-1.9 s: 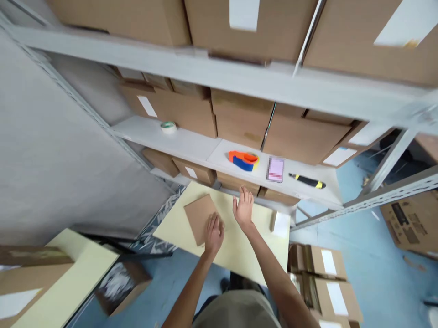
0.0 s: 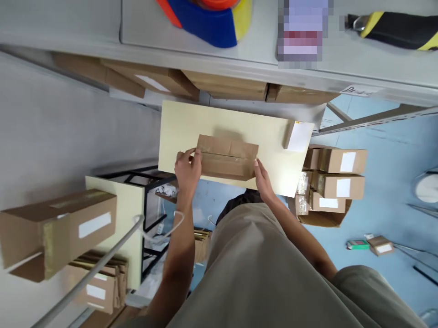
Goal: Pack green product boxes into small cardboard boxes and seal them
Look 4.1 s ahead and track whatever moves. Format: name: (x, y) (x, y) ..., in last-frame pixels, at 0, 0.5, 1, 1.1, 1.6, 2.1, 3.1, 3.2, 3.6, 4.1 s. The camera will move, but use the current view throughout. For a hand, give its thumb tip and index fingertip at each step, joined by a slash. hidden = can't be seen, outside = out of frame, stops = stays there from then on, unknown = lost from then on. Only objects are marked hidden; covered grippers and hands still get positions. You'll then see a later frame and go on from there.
small brown cardboard box: (227, 158) (249, 166) (249, 172) (250, 176) (248, 157) (247, 159) stops
left hand: (197, 151)/(197, 150) (237, 173)/(228, 168) (233, 174)/(233, 169) (234, 180)/(233, 171) (230, 177)/(226, 162) (221, 165)/(215, 151) (277, 157)/(282, 144) (278, 158)/(283, 144) (275, 163)/(279, 148) (279, 161)/(286, 147)
right hand: (256, 162)/(252, 155) (261, 162)/(275, 161) (272, 170)/(269, 170) (272, 175)/(271, 174) (268, 174)/(270, 157) (290, 158)/(290, 142) (294, 142)/(294, 134) (298, 138)/(297, 129) (291, 139)/(296, 123) (293, 138)/(296, 123)

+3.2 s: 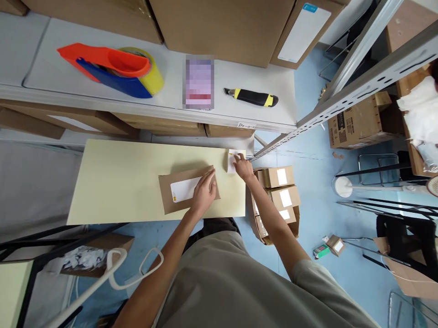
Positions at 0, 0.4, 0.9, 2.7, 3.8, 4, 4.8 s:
white adhesive label: hidden hidden hidden (233, 186) (236, 203) (218, 208) (171, 241)
left hand: (214, 182)/(217, 169) (213, 186)/(215, 173) (215, 184)/(219, 171) (232, 191)/(236, 172) (235, 189)/(235, 198) (211, 212)/(207, 214) (153, 278)/(166, 264)
right hand: (234, 163)/(234, 156) (231, 165)/(233, 153) (232, 164)/(232, 152) (238, 197)/(236, 198) (234, 200)/(241, 205) (228, 202)/(237, 205) (176, 231)/(192, 222)

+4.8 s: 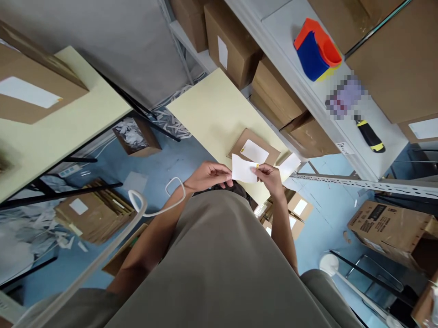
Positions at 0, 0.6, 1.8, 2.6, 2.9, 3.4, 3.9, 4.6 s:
white adhesive label: (244, 169) (245, 168) (254, 166) (245, 150) (240, 149) (243, 164) (237, 160) (252, 153)
left hand: (235, 178)/(233, 179) (246, 178)/(244, 181) unknown
right hand: (250, 167)/(253, 172) (248, 179)/(244, 178) (265, 175)/(260, 180) (239, 168)/(236, 166) (258, 160)/(255, 161) (256, 166)/(254, 170) (246, 172)/(244, 176) (263, 158)/(261, 163)

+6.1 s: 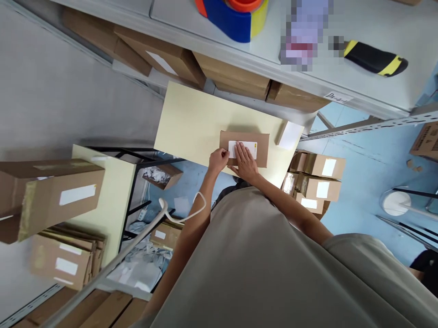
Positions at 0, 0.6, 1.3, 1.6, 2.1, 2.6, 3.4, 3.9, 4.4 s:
small brown cardboard box: (244, 149) (245, 148) (240, 152) (238, 153) (239, 170) (274, 183) (326, 250) hidden hidden
white adhesive label: (242, 149) (242, 151) (242, 151) (243, 152) (246, 152) (281, 191) (319, 234) hidden hidden
left hand: (228, 152)/(229, 156) (226, 153)/(228, 157) (227, 158)/(226, 161) (223, 161)/(221, 162) (225, 165)/(221, 153) (251, 169)/(248, 164) (309, 232)/(303, 233) (312, 241)/(307, 235) (296, 202)/(286, 198)
right hand: (227, 164)/(234, 145) (226, 166)/(227, 145) (234, 171)/(237, 153) (251, 170)/(268, 160) (259, 181)/(266, 171) (280, 190)/(281, 186) (330, 249)/(324, 250) (340, 242)/(336, 237) unknown

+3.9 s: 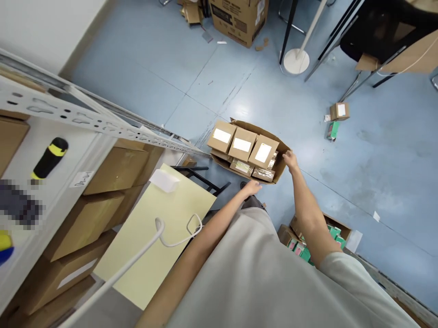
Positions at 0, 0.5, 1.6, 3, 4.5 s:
left hand: (266, 185)/(261, 186) (208, 201)/(210, 203) outside outside (314, 281)/(316, 281)

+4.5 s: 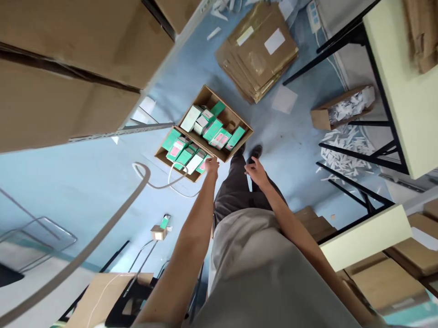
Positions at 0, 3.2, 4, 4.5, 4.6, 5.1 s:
green product box: hidden (273, 162) (379, 253) (396, 273) (402, 277) (423, 288)
left hand: (218, 157)/(216, 157) (260, 163)/(258, 153) (387, 250)/(382, 235) (413, 275)/(413, 262) (421, 280)/(419, 267) outside/(436, 273)
right hand: (245, 166)/(250, 157) (281, 167)/(288, 165) (379, 267)/(366, 258) (390, 283)/(377, 272) (393, 287)/(380, 276) (417, 302)/(401, 289)

